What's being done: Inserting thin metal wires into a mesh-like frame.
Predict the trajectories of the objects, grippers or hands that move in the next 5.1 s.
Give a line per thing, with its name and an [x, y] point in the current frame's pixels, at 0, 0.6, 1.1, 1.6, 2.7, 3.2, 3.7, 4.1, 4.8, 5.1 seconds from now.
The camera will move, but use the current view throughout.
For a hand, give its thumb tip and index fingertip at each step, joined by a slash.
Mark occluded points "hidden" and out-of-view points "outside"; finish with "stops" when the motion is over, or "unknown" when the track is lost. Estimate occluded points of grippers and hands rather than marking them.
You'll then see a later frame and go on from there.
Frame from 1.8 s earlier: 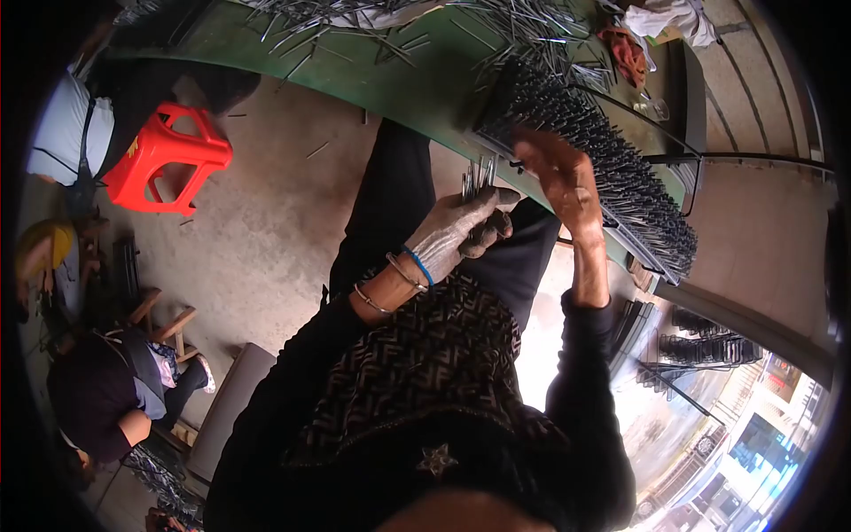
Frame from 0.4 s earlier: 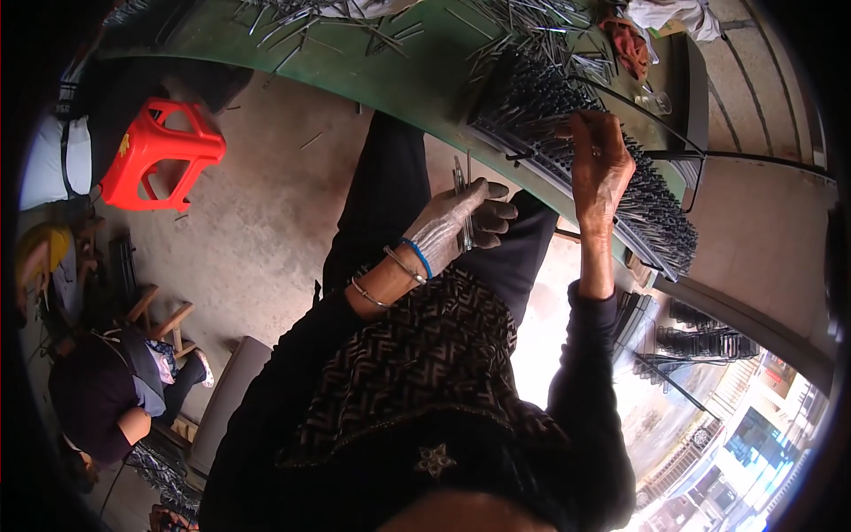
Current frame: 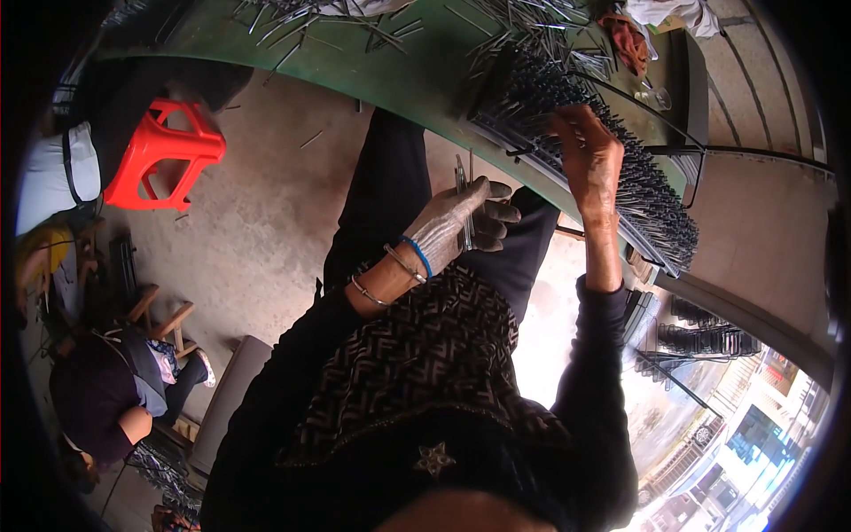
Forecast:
hooked mesh tray filled with metal wires: [588, 157] [588, 157] [588, 157] [588, 157] [588, 157] [588, 157] [592, 184] [611, 200] [636, 350] [633, 373]
small bunch of metal wires: [465, 202] [475, 180] [496, 185] [484, 182] [404, 54] [437, 27] [428, 29] [428, 29] hidden hidden
brown corrugated cardboard pad: [642, 269] [642, 269] [642, 269] [642, 269] [642, 269] [642, 269] [642, 269] [642, 269] [658, 228] [637, 213]
left hand: [484, 178]/[506, 197] [491, 177]/[512, 202] [508, 197]/[527, 212] [499, 188]/[520, 209] [419, 66]/[416, 77] [427, 39]/[397, 24] [405, 121]/[430, 82] [460, 83]/[437, 97] [612, 243]/[612, 219] [603, 248]/[609, 217]
right hand: [559, 122]/[559, 115] [552, 117]/[551, 105] [524, 170]/[519, 165] [570, 109]/[572, 103] [573, 245]/[555, 246] [706, 205]/[685, 190] [681, 175]/[669, 159] [701, 236]/[699, 231] [674, 363]/[673, 360] [656, 387]/[647, 388]

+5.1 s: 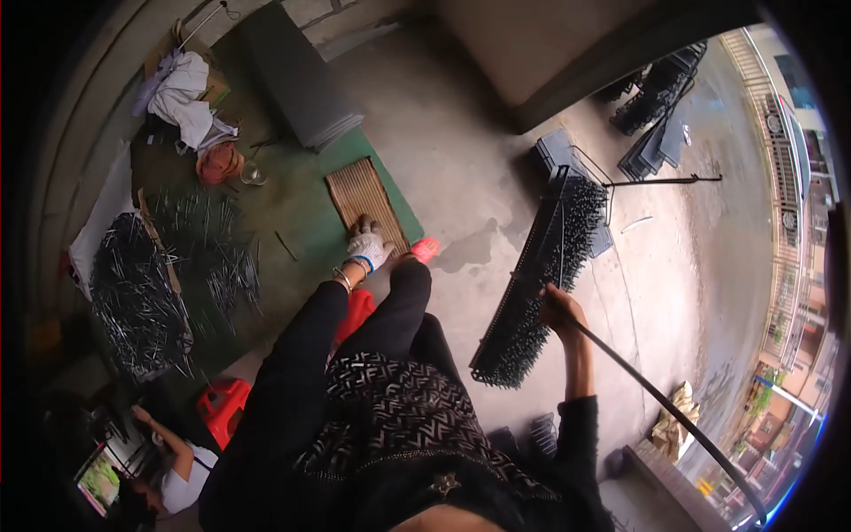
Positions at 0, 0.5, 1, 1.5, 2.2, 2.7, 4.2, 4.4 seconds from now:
hooked mesh tray filled with metal wires: [541, 273] [540, 232] [505, 148] [444, 80] [401, 59] [382, 44] stops
empty hooked mesh tray: hidden hidden hidden hidden hidden hidden [612, 177] [633, 183]
brown corrugated cardboard pad: [366, 207] [323, 232] [315, 252] [321, 219] [321, 238] stops
left hand: [390, 245]/[373, 219] [350, 267]/[329, 252] [360, 269]/[354, 261] [351, 214]/[337, 223] [344, 166]/[303, 167] [341, 165]/[300, 169] [301, 208]/[296, 209] [379, 200]/[383, 209]
right hand: [551, 283]/[542, 293] [549, 242]/[545, 253] [516, 168]/[510, 171] [461, 93]/[461, 98] [412, 72]/[416, 74] [397, 54]/[401, 57] [680, 193]/[683, 209] [695, 182]/[691, 184]

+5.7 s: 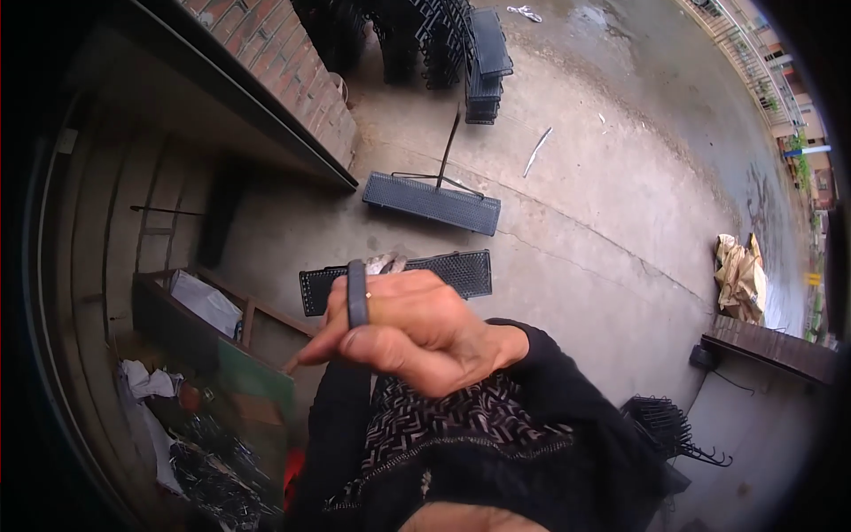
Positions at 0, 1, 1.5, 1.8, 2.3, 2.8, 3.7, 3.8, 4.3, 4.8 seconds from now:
empty hooked mesh tray: [396, 279] [390, 329] [339, 397] [313, 418] [278, 431] [243, 440] [237, 431] [236, 432] [269, 415] [255, 403]
brown corrugated cardboard pad: [257, 410] [257, 410] [257, 410] [257, 410] [257, 410] [260, 395] [262, 374] stops
left hand: [425, 226]/[413, 214] [333, 381]/[342, 383] [283, 433]/[301, 436] [262, 453]/[276, 453] [242, 456]/[251, 455] [228, 469]/[229, 464] [221, 440]/[222, 438] [222, 438]/[227, 437] [218, 453]/[209, 442] [249, 454]/[252, 451]
right hand: [355, 336]/[325, 341] [453, 214]/[451, 221] [376, 275]/[375, 283] [319, 303]/[327, 307] [285, 327]/[302, 335] [294, 368]/[294, 358] [278, 359]/[282, 345] [275, 355]/[279, 342] [254, 346]/[273, 336] [267, 291]/[263, 278]

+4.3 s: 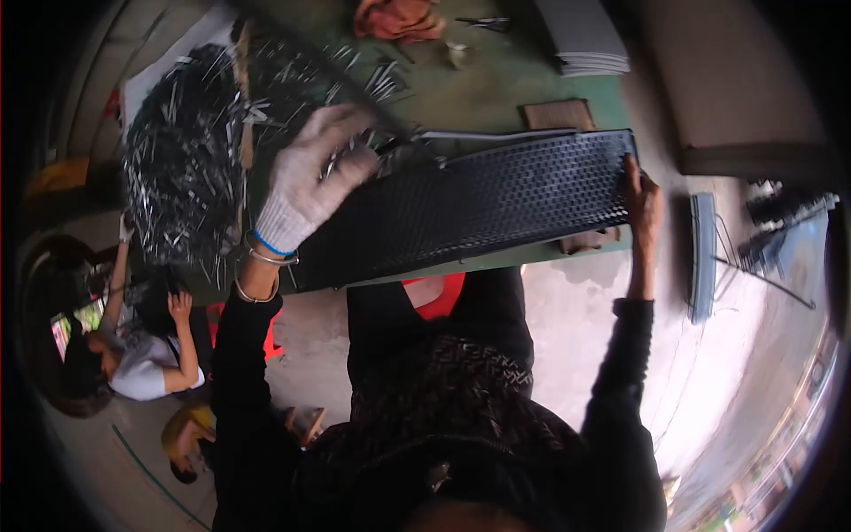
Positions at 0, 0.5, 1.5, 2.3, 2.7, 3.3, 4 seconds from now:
empty hooked mesh tray: [459, 207] [468, 183] [344, 260] [315, 266] stops
thick bunch of metal wires: hidden hidden hidden hidden hidden [313, 181] [340, 175]
left hand: [372, 159]/[368, 118] [323, 206]/[318, 204] [318, 220]/[318, 217] [326, 142]/[325, 147] [348, 119]/[346, 122] [306, 194]/[302, 185] [328, 163]/[322, 168]
right hand: [629, 159]/[631, 179] [668, 150]/[671, 137] [474, 155]/[483, 150] [386, 150]/[427, 136] [367, 136]/[377, 132] [364, 135]/[368, 134] [368, 150]/[382, 151]

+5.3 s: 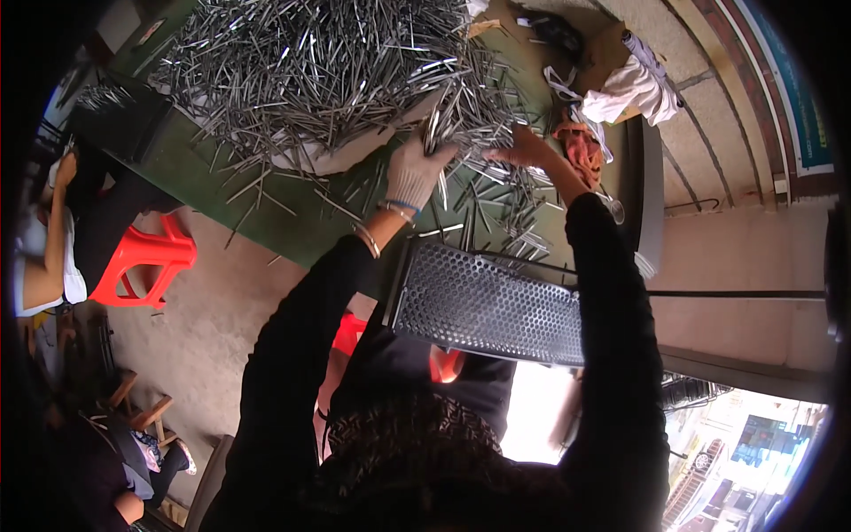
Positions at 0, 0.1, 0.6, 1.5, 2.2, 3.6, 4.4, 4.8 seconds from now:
thick bunch of metal wires: [435, 130] [411, 144] [428, 141] [485, 176] [471, 91] [411, 135] [403, 165] [399, 167]
left hand: [451, 149]/[432, 140] [428, 162]/[410, 151] [447, 146]/[448, 151] [494, 141]/[505, 148] [484, 130]/[473, 119] [432, 156]/[427, 141] [418, 180]/[408, 162] [415, 183]/[405, 173]
right hand: [481, 158]/[511, 131] [454, 171]/[490, 123] [462, 149]/[482, 143] [484, 163]/[491, 156] [467, 111]/[483, 86] [432, 114]/[424, 121] unknown

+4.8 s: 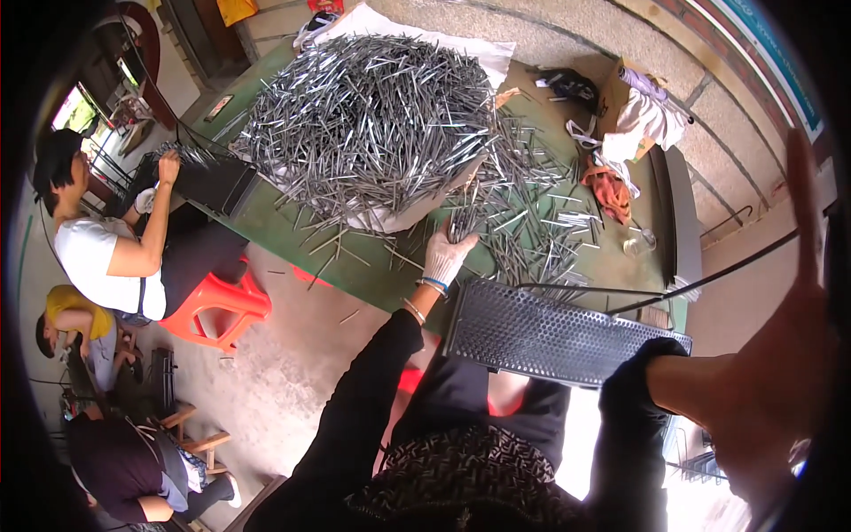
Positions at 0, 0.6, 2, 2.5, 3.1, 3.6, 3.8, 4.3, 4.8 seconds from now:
thick bunch of metal wires: [461, 223] [452, 223] [450, 222] [462, 234] [441, 220] [412, 249] [394, 276] [394, 291] [410, 241]
left hand: [476, 235]/[468, 229] [472, 237]/[467, 227] [468, 234]/[460, 227] [478, 241]/[466, 227] [455, 217]/[452, 219] [439, 255]/[431, 248] [409, 281]/[400, 274] [409, 282]/[406, 285] [428, 246]/[423, 250]

